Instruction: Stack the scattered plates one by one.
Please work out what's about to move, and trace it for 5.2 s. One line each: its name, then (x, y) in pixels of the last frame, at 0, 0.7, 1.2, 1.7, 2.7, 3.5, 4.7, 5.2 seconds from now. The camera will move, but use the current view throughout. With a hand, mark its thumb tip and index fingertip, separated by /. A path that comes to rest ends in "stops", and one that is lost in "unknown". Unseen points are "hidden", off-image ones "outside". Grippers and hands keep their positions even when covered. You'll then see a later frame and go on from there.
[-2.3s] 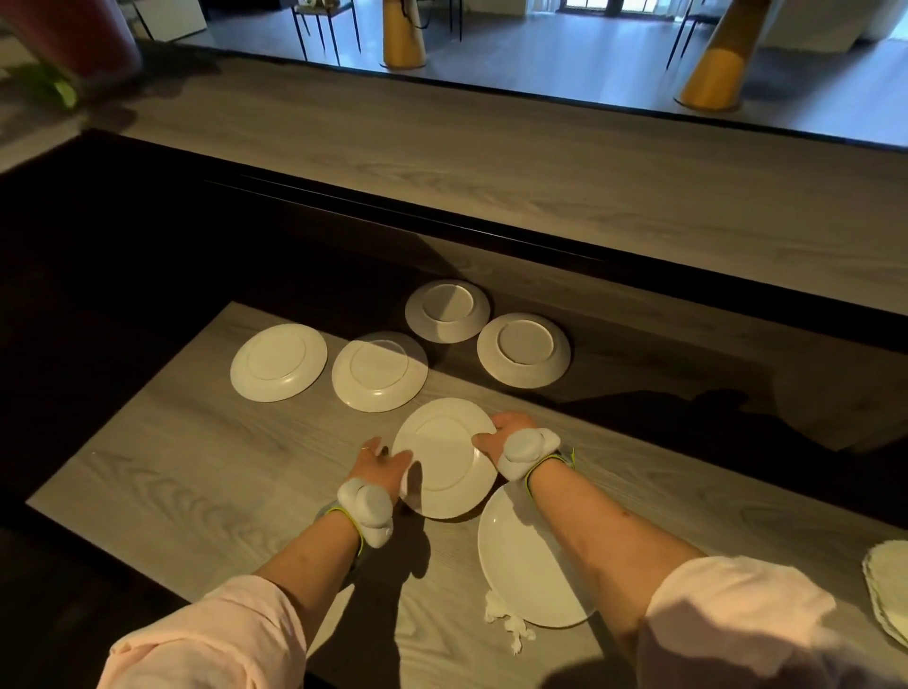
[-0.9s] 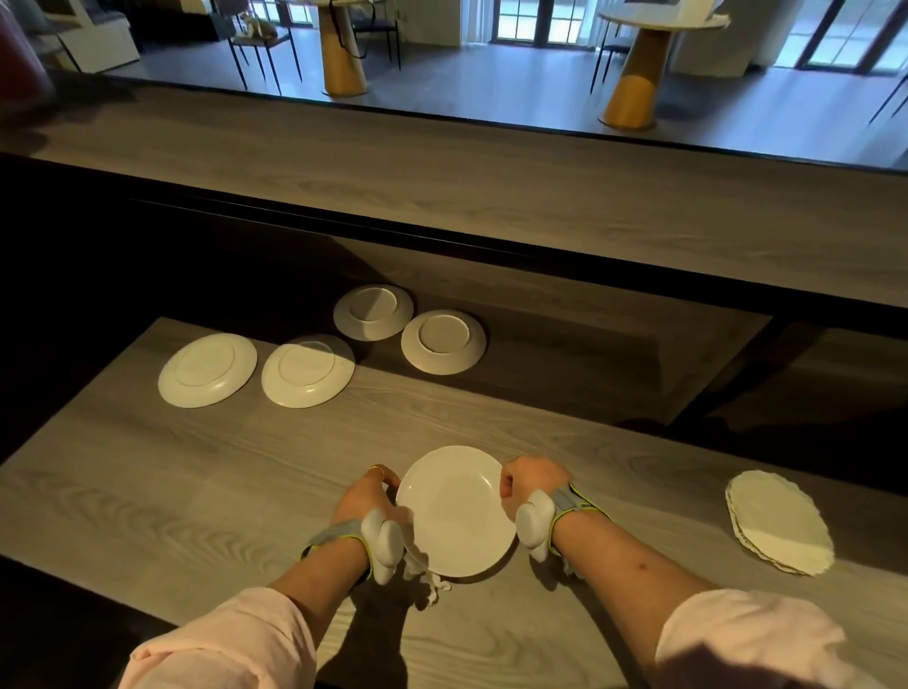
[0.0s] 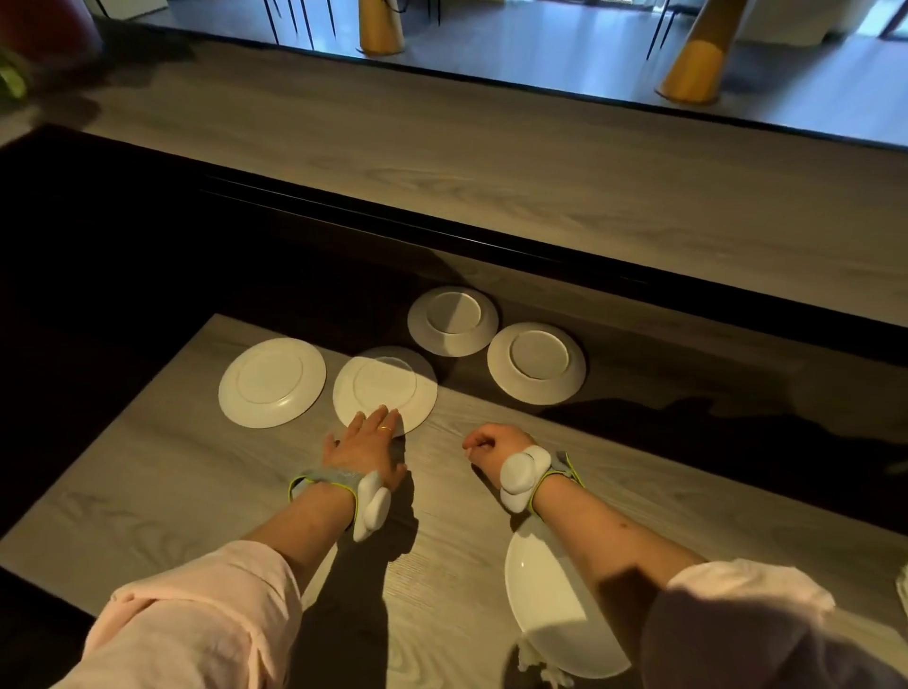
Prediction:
white ceramic plate: (384, 391) (405, 457) (410, 446) (501, 490) (576, 585) stops
white ceramic plate: (271, 382) (271, 382) (271, 382) (271, 382) (271, 382) (269, 380) (400, 501) (404, 514)
left hand: (404, 462)/(395, 406) (400, 503)/(386, 452) (363, 409)/(366, 424) (450, 525)/(447, 474) (518, 570)/(504, 556) (302, 426)/(288, 378) (394, 571)/(411, 523) (386, 591)/(409, 540)
right hand: (470, 451)/(462, 450) (452, 443)/(458, 460) (442, 450)/(440, 439) (580, 486)/(558, 480) (631, 561)/(632, 560) (387, 454)/(391, 453) (441, 483)/(455, 507) (444, 475)/(452, 494)

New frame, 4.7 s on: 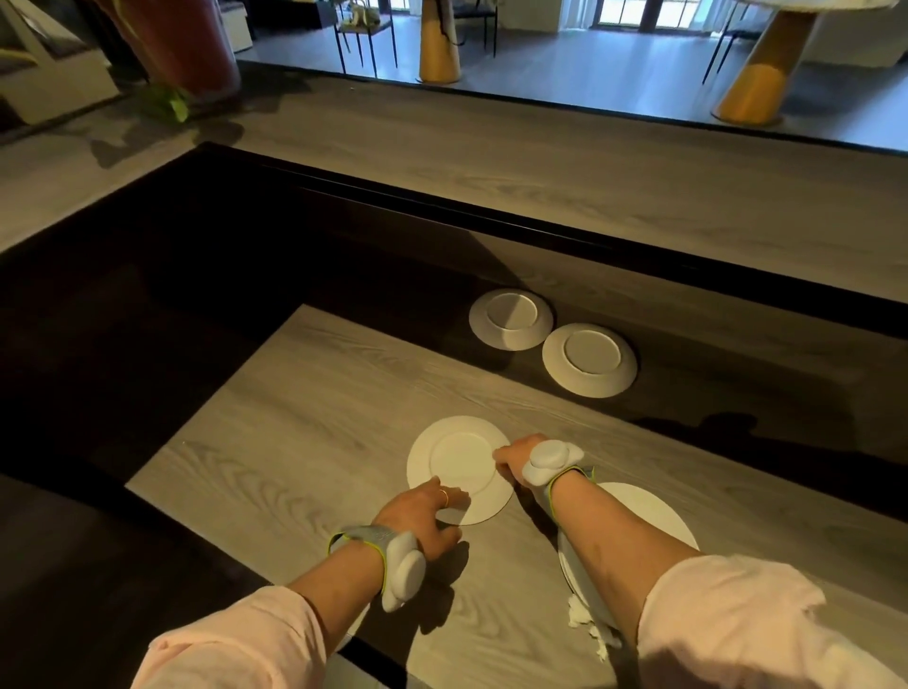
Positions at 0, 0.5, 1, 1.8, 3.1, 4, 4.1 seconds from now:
white ceramic plate: (461, 467) (464, 479) (462, 447) (612, 548) (622, 564) stops
white ceramic plate: (589, 359) (589, 359) (589, 359) (589, 359) (568, 379) (490, 461) (488, 461)
left hand: (455, 526)/(469, 488) (448, 543)/(467, 503) (406, 413)/(435, 457) (571, 531)/(567, 504) (552, 430)/(567, 392) (469, 500)/(473, 472) (464, 494)/(466, 467)
right hand: (497, 456)/(510, 477) (501, 448)/(507, 466) (498, 450)/(492, 436) (681, 537)/(662, 533) (643, 462)/(632, 462) (529, 442)/(532, 453) (529, 444)/(538, 469)

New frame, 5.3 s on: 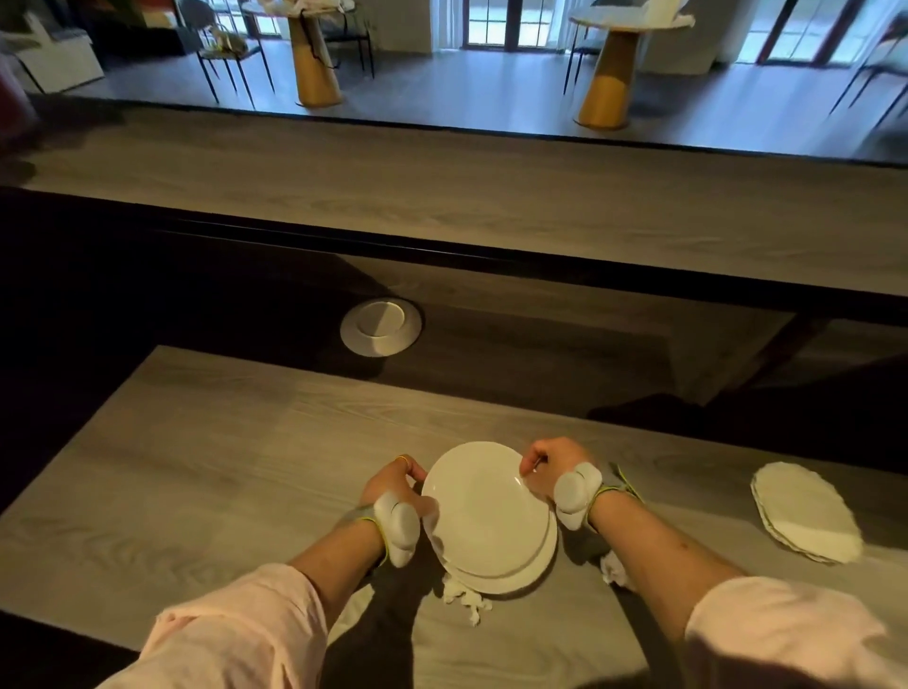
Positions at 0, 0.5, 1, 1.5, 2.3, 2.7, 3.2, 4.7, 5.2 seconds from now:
white ceramic plate: (380, 327) (380, 327) (379, 326) (369, 355) (338, 454) (355, 425) (468, 469) (637, 472) (685, 480)
white ceramic plate: hidden hidden hidden hidden hidden hidden hidden (637, 485) (684, 490)
left hand: (433, 505)/(424, 486) (442, 486)/(424, 473) (374, 378)/(378, 352) (361, 405)/(368, 380) (316, 476)/(312, 442) (316, 423)/(321, 426) (421, 465)/(417, 447) (592, 456)/(575, 443) (643, 467)/(626, 450)
right hand: (525, 478)/(523, 480) (504, 453)/(506, 458) (432, 418)/(422, 410) (418, 421)/(407, 415) (362, 437)/(376, 437) (390, 437)/(382, 425) (520, 473)/(508, 466) (687, 489)/(682, 481) (731, 501)/(731, 488)

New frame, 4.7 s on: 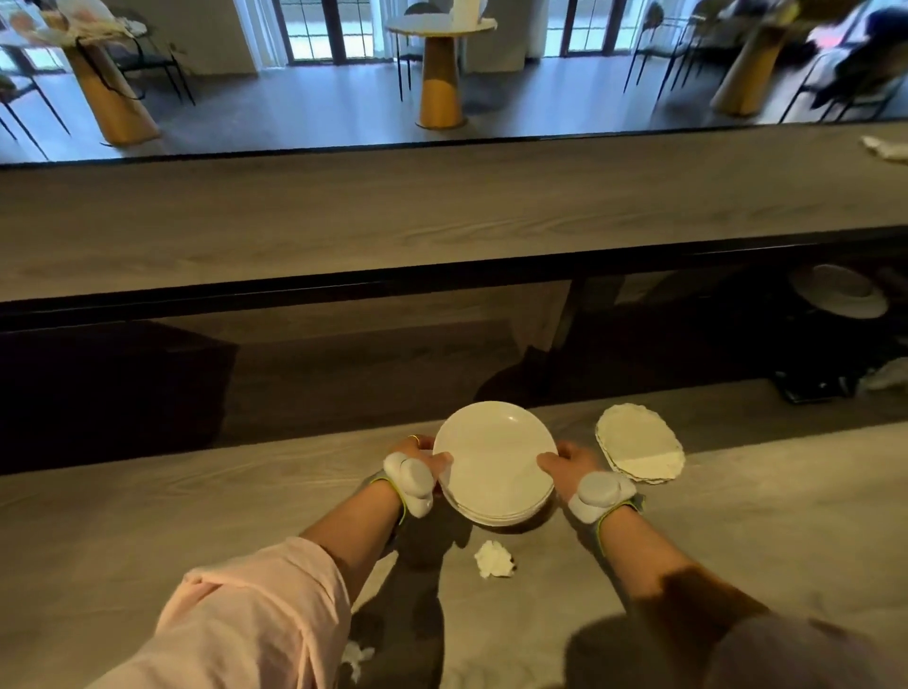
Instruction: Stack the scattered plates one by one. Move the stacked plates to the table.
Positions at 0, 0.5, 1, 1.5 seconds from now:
white ceramic plate: (494, 459) (539, 451) stops
white ceramic plate: (494, 472) (539, 461) stops
left hand: (449, 457)/(437, 447) (500, 451)/(487, 438) (420, 527)/(411, 533) (336, 649)/(345, 623)
right hand: (540, 460)/(539, 452) (580, 457)/(581, 444) (478, 517)/(477, 503) (471, 540)/(463, 541)

